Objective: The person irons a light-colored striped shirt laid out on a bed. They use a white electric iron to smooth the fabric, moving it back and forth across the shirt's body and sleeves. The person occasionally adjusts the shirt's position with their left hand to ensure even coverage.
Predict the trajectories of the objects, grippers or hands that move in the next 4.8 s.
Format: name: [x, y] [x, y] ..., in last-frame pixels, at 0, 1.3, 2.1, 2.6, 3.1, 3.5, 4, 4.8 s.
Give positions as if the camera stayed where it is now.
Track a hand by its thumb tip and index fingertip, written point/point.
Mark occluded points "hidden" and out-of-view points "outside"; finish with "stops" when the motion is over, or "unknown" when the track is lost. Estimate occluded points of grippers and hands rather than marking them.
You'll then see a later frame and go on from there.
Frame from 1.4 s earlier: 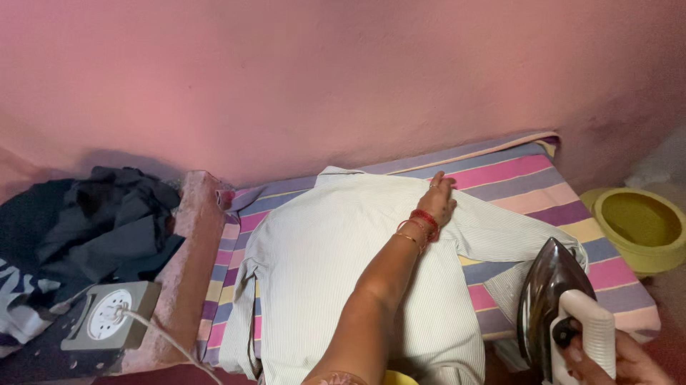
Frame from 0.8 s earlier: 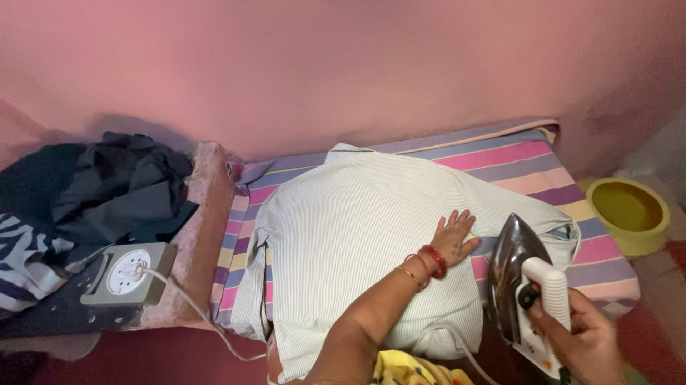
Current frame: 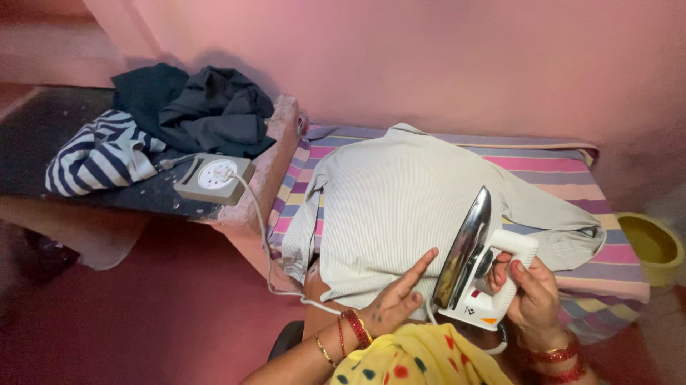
white electric iron: [482, 267] [455, 252] [398, 228] [389, 223] [371, 211] [366, 228] [355, 232] [354, 217]
left hand: [418, 293]/[430, 254] [363, 217]/[366, 196] [327, 230]/[320, 214] [321, 226]/[313, 214] [319, 228]/[315, 221] [329, 228]/[315, 215] [314, 223]/[316, 214] [330, 226]/[313, 217]
right hand: [519, 263]/[502, 259] [469, 236]/[463, 234] [396, 213]/[405, 206] [385, 207]/[393, 202] [366, 197]/[375, 193] [361, 213]/[367, 202] [348, 215]/[356, 203] [350, 202]/[360, 196]

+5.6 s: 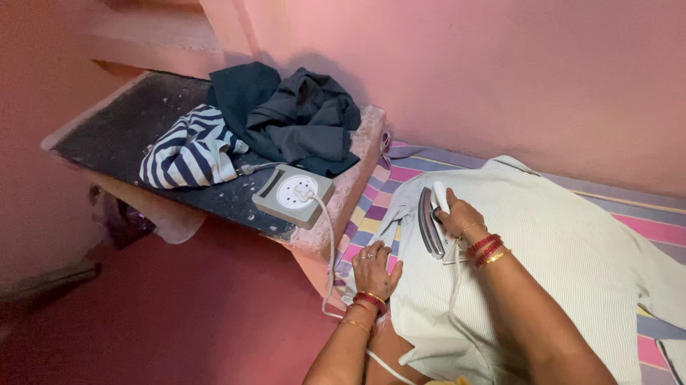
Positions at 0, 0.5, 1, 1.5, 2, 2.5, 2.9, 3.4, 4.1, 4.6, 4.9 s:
white electric iron: [436, 220] [442, 202] [450, 223] [463, 229] [469, 212] [486, 217] [496, 236] [494, 234] [520, 246] [530, 239] [547, 248]
right hand: [439, 214]/[452, 189] [441, 194]/[457, 171] [451, 213]/[467, 190] [463, 220]/[482, 198] [471, 204]/[485, 189] [486, 208]/[504, 190] [497, 227]/[517, 206] [497, 226]/[516, 204] [522, 238]/[544, 220] [533, 232]/[553, 214] [551, 239]/[572, 222]

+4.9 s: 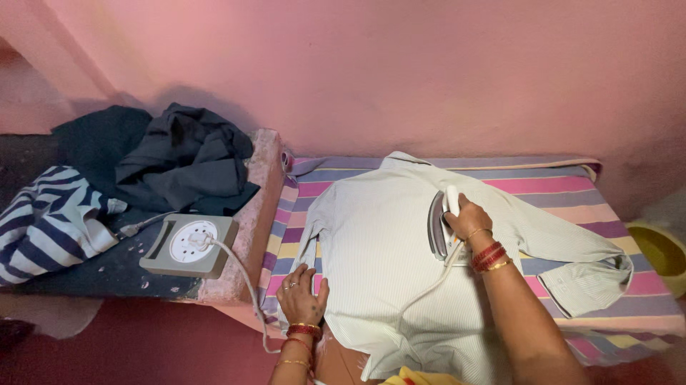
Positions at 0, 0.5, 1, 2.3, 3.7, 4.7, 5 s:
white electric iron: [447, 225] [454, 234] [458, 227] [476, 208] [503, 262] [512, 278] [512, 273]
right hand: [447, 215]/[459, 197] [454, 225]/[466, 209] [460, 216]/[473, 206] [476, 196]/[488, 189] [506, 253]/[517, 236] [515, 267]/[527, 249] [516, 266]/[529, 249]

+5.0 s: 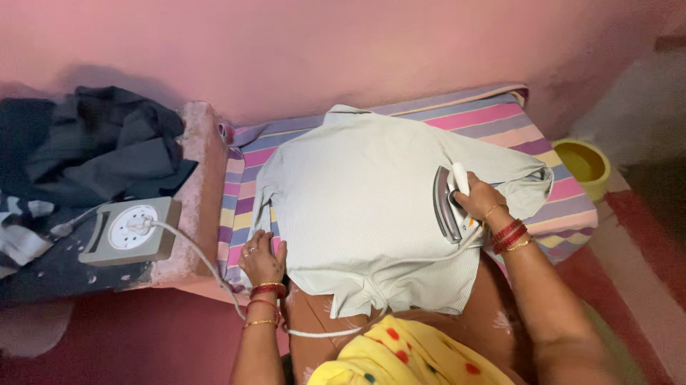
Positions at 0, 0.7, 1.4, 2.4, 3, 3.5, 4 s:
white electric iron: [453, 204] [412, 192] [388, 197] [356, 205] [330, 213] [324, 225] [312, 242]
left hand: [284, 246]/[270, 236] [279, 258]/[270, 258] [285, 267]/[274, 278] [292, 278]/[285, 282] [296, 273]/[291, 274] [289, 267]/[286, 272] [287, 270]/[286, 277]
right hand: [456, 197]/[466, 180] [411, 185]/[420, 169] [386, 187]/[392, 171] [352, 196]/[358, 177] [326, 205]/[330, 186] [320, 216]/[320, 189] [309, 235]/[306, 205]

